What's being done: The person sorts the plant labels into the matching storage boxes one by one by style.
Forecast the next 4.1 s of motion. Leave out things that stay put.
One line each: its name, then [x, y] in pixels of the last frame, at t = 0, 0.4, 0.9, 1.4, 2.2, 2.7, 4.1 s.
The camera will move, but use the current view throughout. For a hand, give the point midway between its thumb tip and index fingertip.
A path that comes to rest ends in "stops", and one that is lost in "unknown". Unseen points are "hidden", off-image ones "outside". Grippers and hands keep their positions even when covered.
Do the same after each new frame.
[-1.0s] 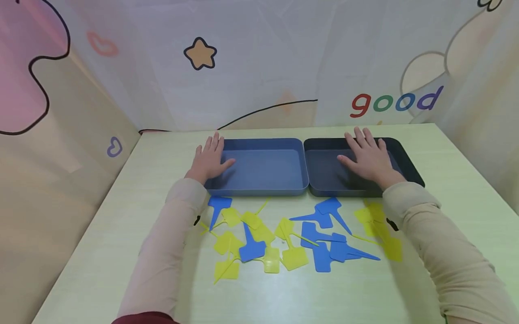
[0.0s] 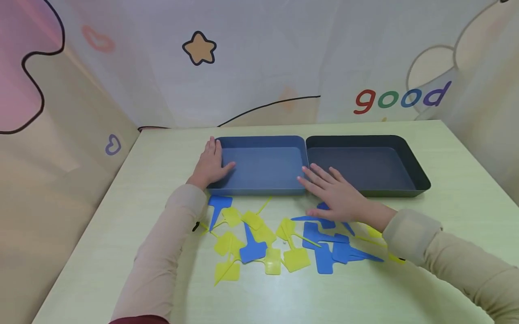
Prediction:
yellow plant label: [287, 230] [287, 232] [288, 235] [288, 237] [294, 242] [315, 175] [352, 170]
right hand: [302, 194] [287, 236] [289, 253] [291, 254] [291, 235] [314, 171] [356, 167]

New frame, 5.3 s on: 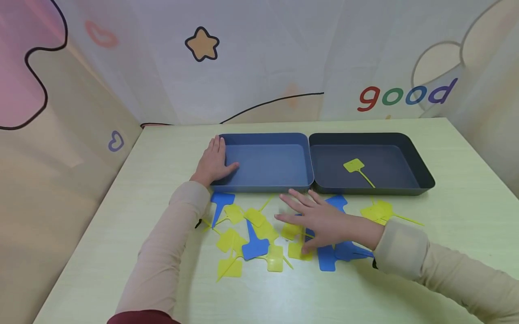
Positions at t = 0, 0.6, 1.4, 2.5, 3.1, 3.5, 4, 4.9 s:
yellow plant label: [298, 250] [298, 250] [300, 248] [332, 168] [366, 158] [368, 166] stops
right hand: [290, 230] [296, 248] [299, 244] [330, 159] [367, 152] [370, 161] [373, 162] [292, 204]

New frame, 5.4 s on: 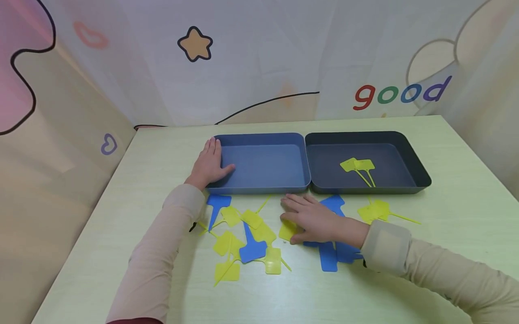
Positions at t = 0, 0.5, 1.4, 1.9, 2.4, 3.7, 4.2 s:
yellow plant label: [288, 230] [293, 231] [304, 221] [329, 181] [358, 157] [370, 166] [370, 166]
right hand: [287, 226] [291, 230] [298, 216] [320, 176] [355, 151] [369, 145] [358, 175]

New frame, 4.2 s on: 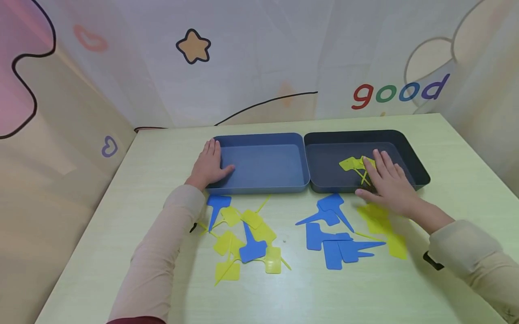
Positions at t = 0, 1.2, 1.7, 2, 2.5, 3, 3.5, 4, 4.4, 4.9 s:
pair of yellow plant labels: [373, 212] [373, 212] [371, 213] [373, 214] [380, 210] [376, 170] [369, 157] [359, 167] stops
right hand: [356, 174] [361, 209] [361, 207] [364, 209] [370, 198] [374, 163] [368, 150] [361, 159] [361, 161] [370, 148]

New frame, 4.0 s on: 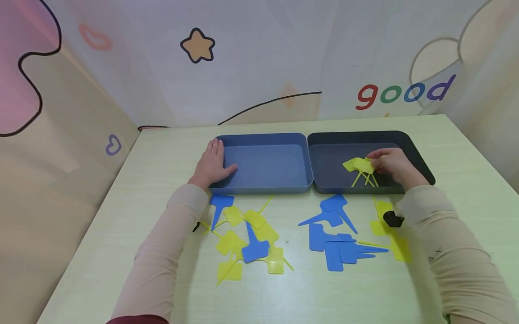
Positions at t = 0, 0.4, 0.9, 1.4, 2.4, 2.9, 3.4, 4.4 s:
yellow plant label: [384, 208] [384, 208] [384, 208] [384, 208] [385, 209] [388, 207] [389, 211] [383, 162]
right hand: [364, 160] [365, 161] [374, 149] [366, 183] [376, 207] [377, 206] [382, 199] [383, 156]

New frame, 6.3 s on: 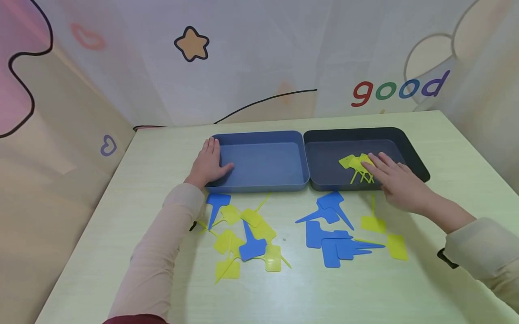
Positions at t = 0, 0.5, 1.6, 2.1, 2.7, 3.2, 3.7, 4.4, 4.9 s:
yellow plant label: [374, 222] [374, 222] [374, 220] [384, 218] [375, 164] [349, 152] [338, 165] [335, 167] [335, 167]
right hand: [368, 173] [361, 213] [369, 215] [378, 212] [373, 164] [351, 151] [344, 162] [351, 150] [359, 184]

